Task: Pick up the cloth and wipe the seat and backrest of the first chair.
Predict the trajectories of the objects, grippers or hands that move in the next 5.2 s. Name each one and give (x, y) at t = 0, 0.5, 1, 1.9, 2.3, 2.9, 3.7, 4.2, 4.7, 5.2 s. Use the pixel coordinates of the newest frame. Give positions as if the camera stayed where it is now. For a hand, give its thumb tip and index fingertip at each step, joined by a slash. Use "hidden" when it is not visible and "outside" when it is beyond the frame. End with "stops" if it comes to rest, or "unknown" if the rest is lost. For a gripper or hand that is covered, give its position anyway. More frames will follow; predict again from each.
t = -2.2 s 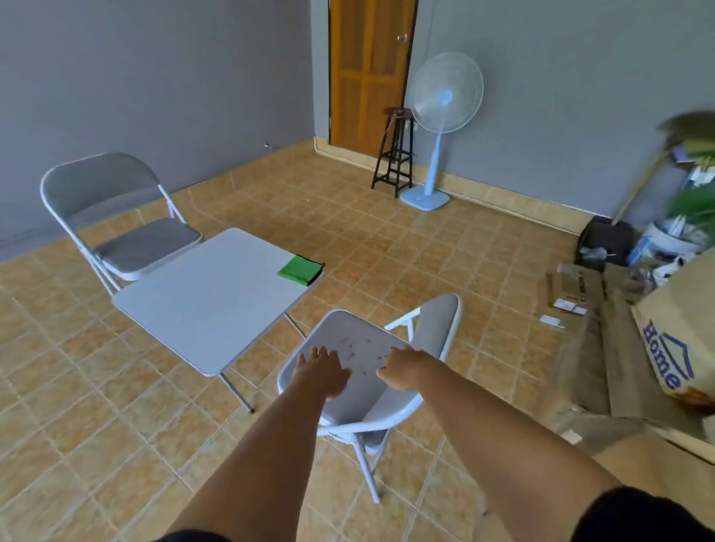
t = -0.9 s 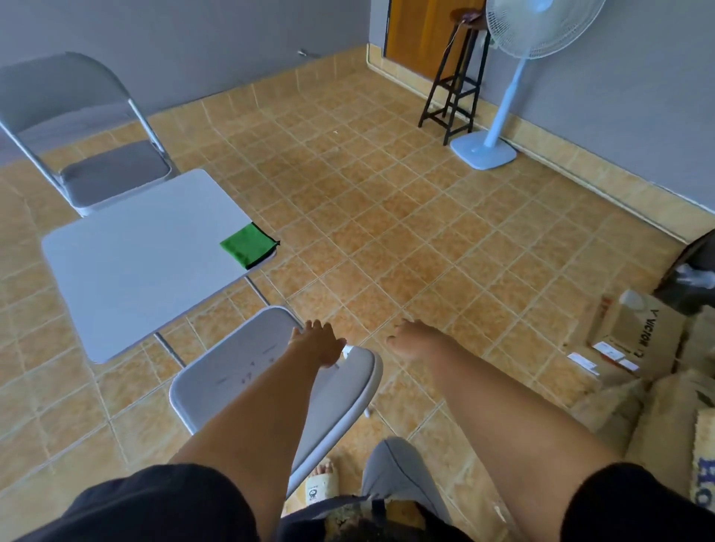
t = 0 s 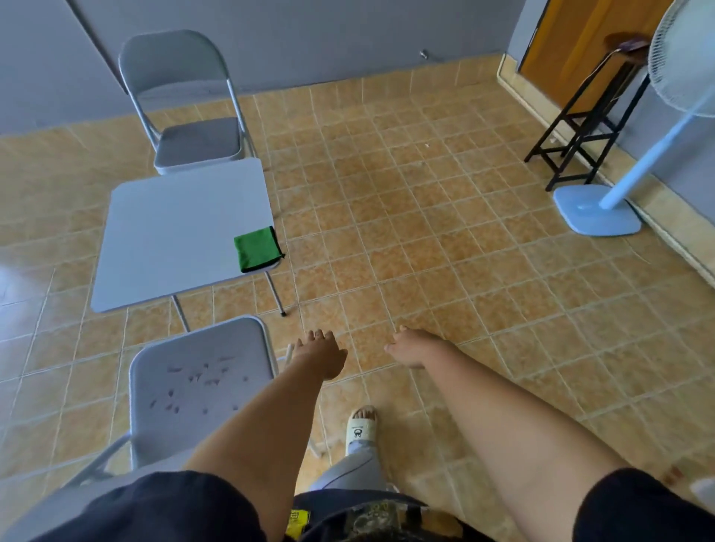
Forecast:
green cloth with black trim: (258, 249) (258, 249) (258, 249) (215, 255) (226, 368) (207, 365) (186, 402) (202, 373) (225, 327) (173, 368)
left hand: (343, 348)/(325, 329) (299, 276)/(281, 278) (238, 299)/(222, 310) (257, 364)/(261, 388) (258, 385)/(264, 405) (256, 386)/(262, 407) (257, 386)/(262, 407) (256, 386)/(261, 408) (262, 379)/(266, 401) (257, 386)/(262, 407)
right hand: (388, 344)/(399, 331) (332, 249)/(338, 244) (253, 234)/(253, 228) (216, 262)/(212, 255) (248, 355)/(235, 372) (218, 356)/(203, 368) (190, 393)/(179, 413) (210, 362)/(199, 378) (234, 319)/(224, 329) (178, 360)/(169, 367)

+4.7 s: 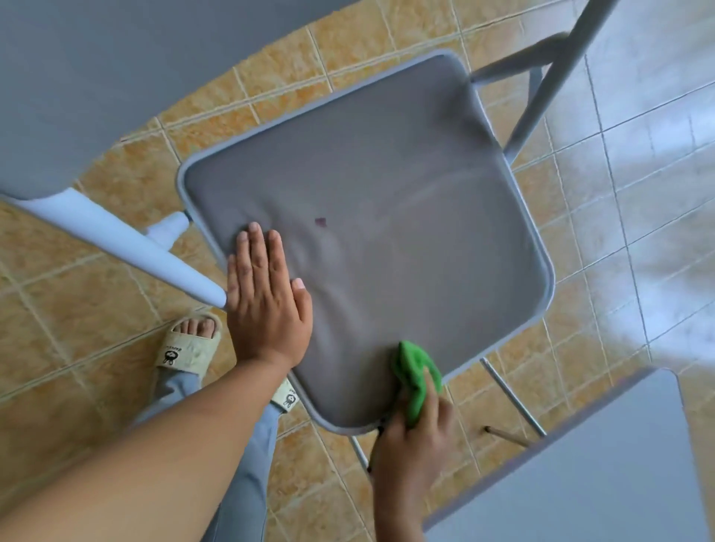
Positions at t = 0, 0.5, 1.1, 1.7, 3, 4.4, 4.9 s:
green cloth with black trim: (416, 374) (494, 260) (491, 176) (488, 128) (523, 239) (376, 256) (344, 148)
left hand: (288, 277)/(261, 231) (293, 260)/(265, 217) (292, 262)/(263, 216) (293, 262)/(264, 216) (298, 266)/(270, 216) unknown
right hand: (401, 400)/(417, 368) (487, 278)/(498, 259) (493, 203)/(501, 167) (502, 150)/(508, 122) (519, 263)/(535, 249) (339, 276)/(382, 260) (317, 167)/(351, 135)

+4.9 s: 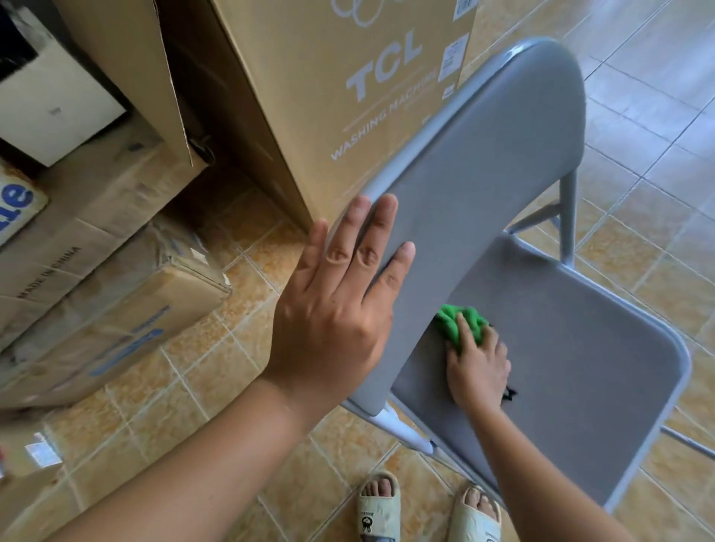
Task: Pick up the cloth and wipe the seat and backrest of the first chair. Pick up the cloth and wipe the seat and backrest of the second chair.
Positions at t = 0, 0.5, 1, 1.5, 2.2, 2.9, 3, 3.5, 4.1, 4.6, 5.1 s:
green cloth with black trim: (464, 325) (456, 323) (435, 345) (465, 379) (570, 380) (481, 433) (523, 466) outside hidden hidden hidden
left hand: (382, 269)/(403, 232) (385, 262)/(405, 238) (382, 265)/(406, 241) (375, 268)/(402, 246) (377, 267)/(406, 244) (374, 277)/(402, 246) (372, 305)/(396, 255) outside unknown
right hand: (452, 343)/(464, 316) (460, 350)/(460, 317) (442, 361)/(432, 336) (470, 399)/(465, 367) (583, 411)/(581, 370) (489, 477)/(493, 420) (544, 516)/(536, 450) outside unknown

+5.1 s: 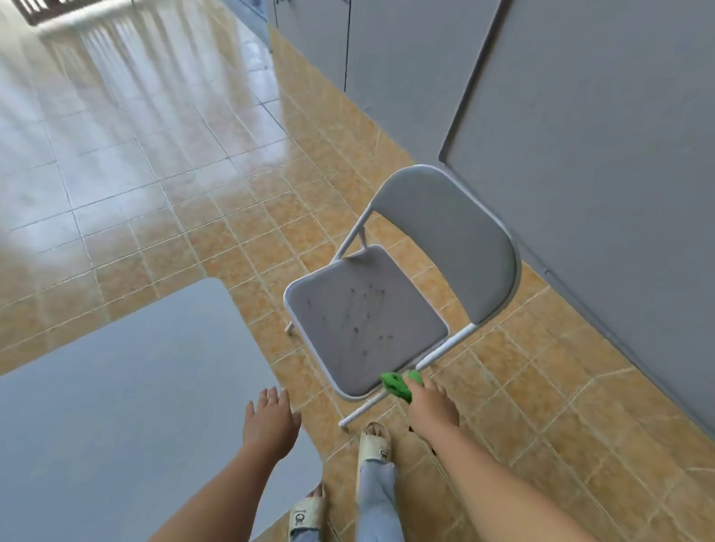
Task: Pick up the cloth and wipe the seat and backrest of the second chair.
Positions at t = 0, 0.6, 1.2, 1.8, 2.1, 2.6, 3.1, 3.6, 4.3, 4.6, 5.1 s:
green cloth with black trim: (401, 386) (352, 351) (377, 329) (361, 373) (343, 331) (350, 300) (343, 289) (355, 305) (355, 277) (396, 272) (375, 269)
left hand: (296, 404)/(282, 382) (302, 301)/(293, 288) (300, 300)/(294, 287) (301, 300)/(294, 287) (300, 302)/(292, 289) (306, 314)/(294, 302) (306, 313)/(293, 301) (306, 314)/(294, 302) (306, 312)/(293, 302) (305, 314)/(294, 304) (299, 321)/(280, 316)
right hand: (421, 403)/(405, 373) (358, 363)/(352, 349) (372, 338)/(372, 321) (355, 392)/(352, 368) (344, 341)/(338, 325) (345, 307)/(344, 294) (340, 298)/(336, 286) (351, 316)/(348, 303) (355, 285)/(349, 274) (392, 280)/(394, 268) (372, 278)/(370, 265)

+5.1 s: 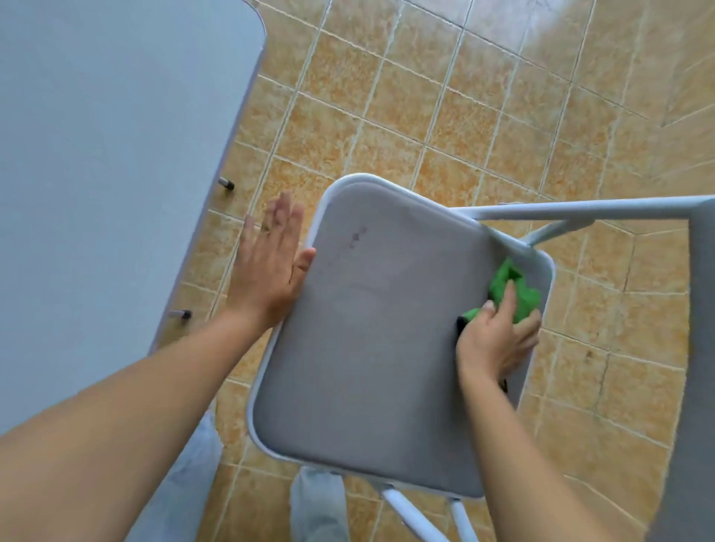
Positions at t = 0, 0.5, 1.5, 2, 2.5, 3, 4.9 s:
green cloth with black trim: (511, 296) (412, 218) (289, 285) (252, 376) (266, 330) (492, 271) (318, 410)
left hand: (311, 247)/(298, 204) (316, 371)/(290, 336) (302, 377)/(280, 341) (320, 441)/(291, 407) (318, 445)/(288, 408) (332, 345)/(309, 300) (224, 372)/(229, 321)
right hand: (488, 303)/(509, 282) (407, 240)/(402, 210) (296, 299)/(281, 293) (249, 381)/(237, 381) (250, 363)/(266, 339) (478, 286)/(492, 264) (296, 450)/(314, 404)

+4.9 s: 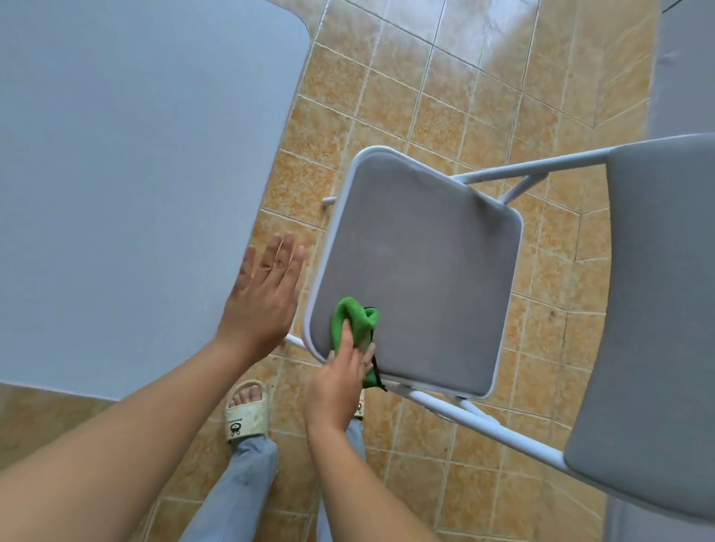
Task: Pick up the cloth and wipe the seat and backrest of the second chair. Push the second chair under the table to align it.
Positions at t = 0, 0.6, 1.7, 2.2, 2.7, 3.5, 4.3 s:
green cloth with black trim: (354, 327) (101, 335) (139, 361) stops
grey padded folding chair: (436, 279) (436, 279) (436, 279) (436, 279) (436, 279) (431, 274) (399, 251)
left hand: (291, 285)/(292, 247) (27, 359)/outside outside/(499, 477) outside outside outside outside
right hand: (341, 357)/(352, 321) (121, 384)/(101, 344) outside outside outside outside outside

